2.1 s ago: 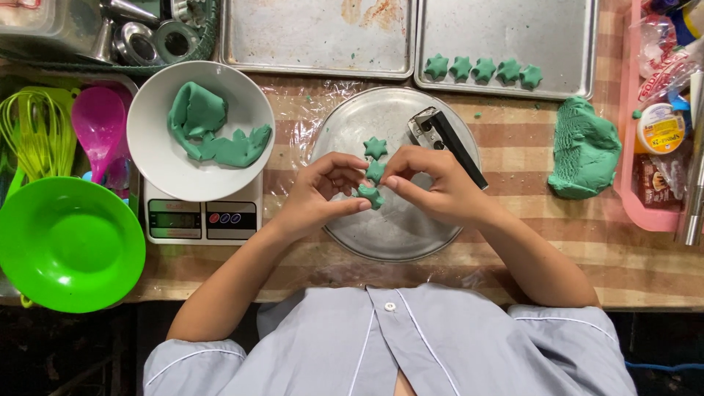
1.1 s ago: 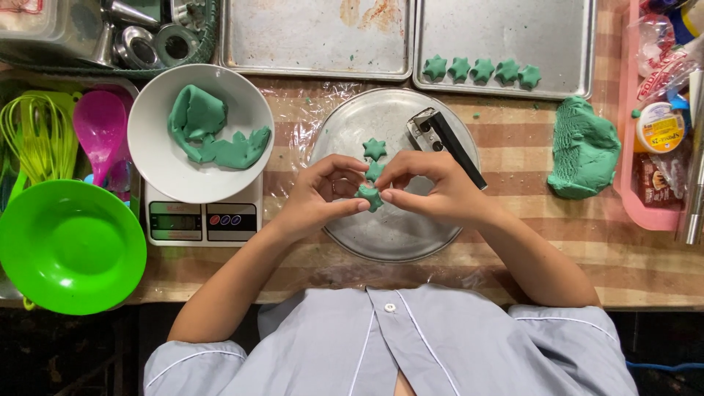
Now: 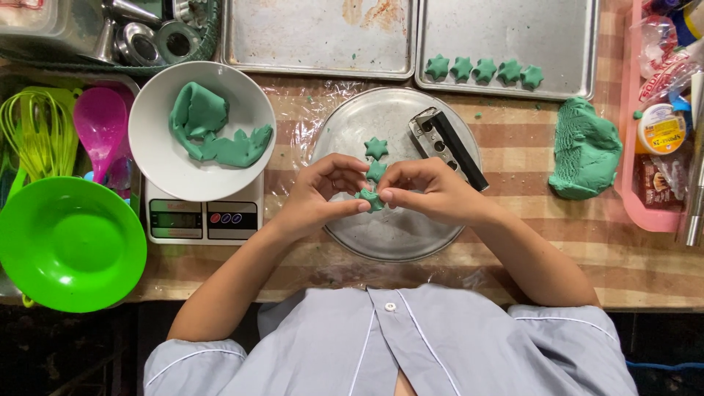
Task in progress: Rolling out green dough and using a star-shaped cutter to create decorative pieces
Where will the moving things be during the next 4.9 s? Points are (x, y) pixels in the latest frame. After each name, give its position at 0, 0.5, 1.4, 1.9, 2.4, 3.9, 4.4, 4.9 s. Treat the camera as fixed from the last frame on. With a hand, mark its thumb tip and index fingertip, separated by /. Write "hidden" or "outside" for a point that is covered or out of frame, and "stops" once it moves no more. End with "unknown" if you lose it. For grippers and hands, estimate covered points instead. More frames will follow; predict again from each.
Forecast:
green dough star: (371, 199) (369, 196) (373, 204) (372, 204) (373, 206) (370, 171) (362, 168) (363, 175)
left hand: (370, 208)/(367, 166) (368, 205)/(364, 164) (377, 216)/(374, 176) (376, 214)/(371, 171) (375, 215)/(370, 172) (348, 166)/(347, 145) (365, 181)/(362, 165) (368, 192)/(367, 183)
right hand: (382, 195)/(379, 198) (382, 198)/(381, 194) (383, 203)/(381, 194) (393, 184)/(390, 184) (381, 202)/(378, 199) (382, 176)/(375, 176) (375, 190)/(373, 173) (394, 165)/(391, 179)

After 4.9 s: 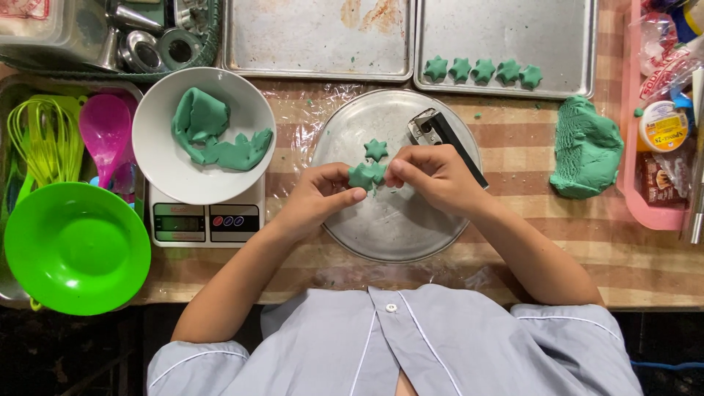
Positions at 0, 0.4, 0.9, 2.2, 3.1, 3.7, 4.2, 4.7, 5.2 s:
green dough star: (362, 176) (368, 183) (367, 181) (363, 171) (367, 176) (369, 175) (452, 117) (563, 73) (552, 71)
left hand: (367, 193)/(366, 184) (374, 202)/(369, 188) (367, 200)/(366, 185) (362, 186)/(361, 177) (366, 193)/(365, 180) (372, 191)/(367, 178) (370, 185)/(370, 184) (364, 179)/(364, 180) (361, 177)/(362, 178)
right hand: (392, 166)/(389, 180) (373, 191)/(371, 179) (378, 191)/(376, 175) (380, 180)/(379, 182) (379, 183)/(378, 184) (379, 181)/(369, 151) (443, 131)/(454, 101) (566, 73)/(564, 65) (568, 71)/(559, 61)

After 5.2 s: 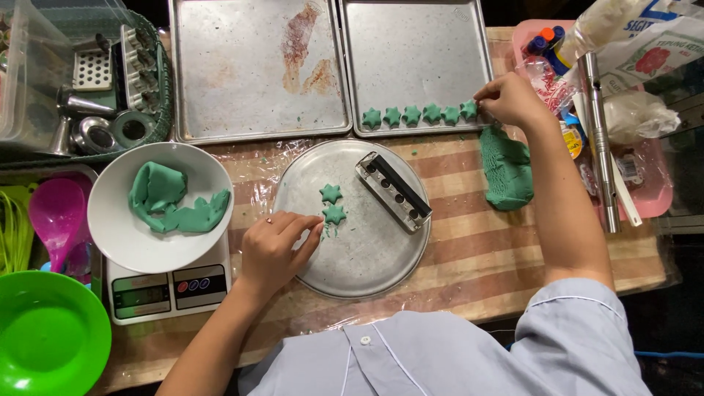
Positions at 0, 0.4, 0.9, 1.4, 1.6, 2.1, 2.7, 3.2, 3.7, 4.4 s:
green dough star: (334, 215) (334, 215) (334, 215) (334, 215) (334, 215) (330, 216) (330, 225) (332, 222) (323, 222) (326, 231)
left hand: (318, 223)/(319, 223) (320, 224)/(321, 224) (327, 230)/(309, 193) (331, 231)/(321, 213) (331, 230)/(321, 213) (329, 231)/(321, 209) (333, 235)/(328, 220) (324, 228)/(325, 212) (316, 226)/(317, 212) (321, 239)/(321, 219)
right hand: (479, 109)/(471, 102) (470, 104)/(466, 99) (451, 108)/(454, 106) (342, 228)/(346, 208) (339, 227)/(342, 209) (337, 228)/(341, 211) (338, 233)/(340, 221) (329, 232)/(328, 219) (340, 214)/(331, 207) (336, 238)/(331, 229)

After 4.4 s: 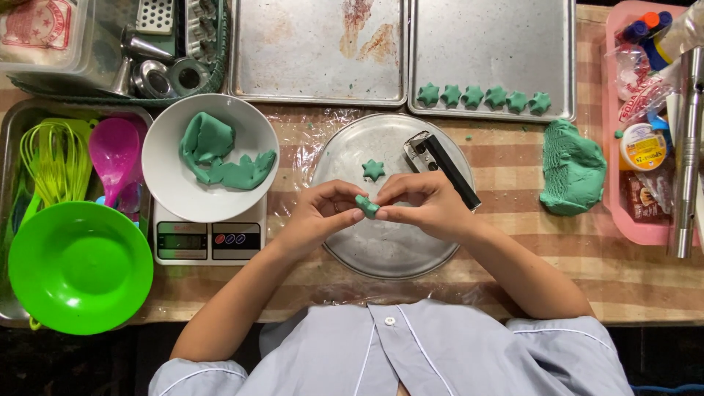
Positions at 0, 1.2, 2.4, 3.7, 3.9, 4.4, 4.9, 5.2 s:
left hand: (361, 212)/(364, 192) (356, 201)/(361, 182) (354, 202)/(358, 184) (368, 215)/(366, 193) (364, 211)/(364, 192) (365, 216)/(363, 193) (370, 224)/(366, 191) (369, 221)/(364, 191)
right hand: (378, 214)/(375, 204) (375, 200)/(372, 198) (378, 204)/(377, 205) (379, 200)/(375, 201) (379, 201)/(376, 205) (378, 200)/(377, 206) (377, 211)/(375, 213) (382, 195)/(383, 213)

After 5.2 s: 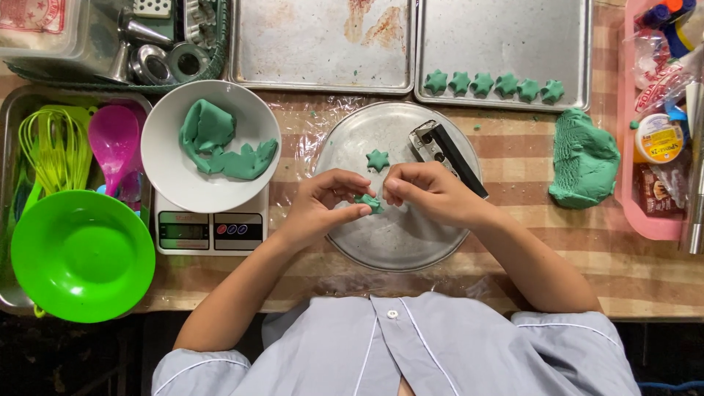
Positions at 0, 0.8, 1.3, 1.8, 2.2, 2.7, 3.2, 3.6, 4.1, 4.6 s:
right hand: (387, 186)/(388, 204) (379, 202)/(379, 209) (379, 203)/(382, 212) (378, 210)/(383, 213) (378, 209)/(380, 209) (381, 203)/(378, 209) (379, 208)/(379, 210) (386, 195)/(383, 199) (384, 193)/(381, 188) (379, 200)/(373, 202)

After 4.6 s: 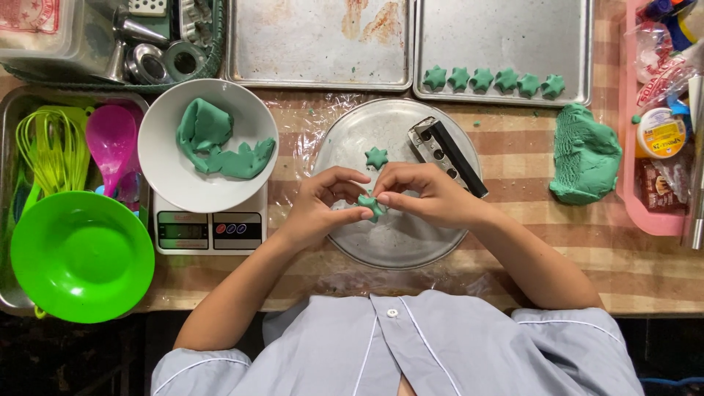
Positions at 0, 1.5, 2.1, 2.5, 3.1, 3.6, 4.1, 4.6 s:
green dough star: (371, 206) (366, 203) (361, 194) (358, 190) (358, 188) (364, 198) stops
left hand: (372, 216)/(368, 176) (369, 213)/(364, 175) (362, 199)/(355, 167) (356, 192)/(352, 166) (357, 192)/(350, 165) (368, 206)/(357, 174) (370, 214)/(362, 176) (364, 208)/(359, 176)
right hand: (377, 198)/(372, 200) (388, 191)/(392, 200) (381, 200)/(377, 200) (376, 201)/(370, 184) (372, 191)/(373, 181) (380, 187)/(374, 180) (377, 203)/(374, 202) (381, 200)/(381, 188)

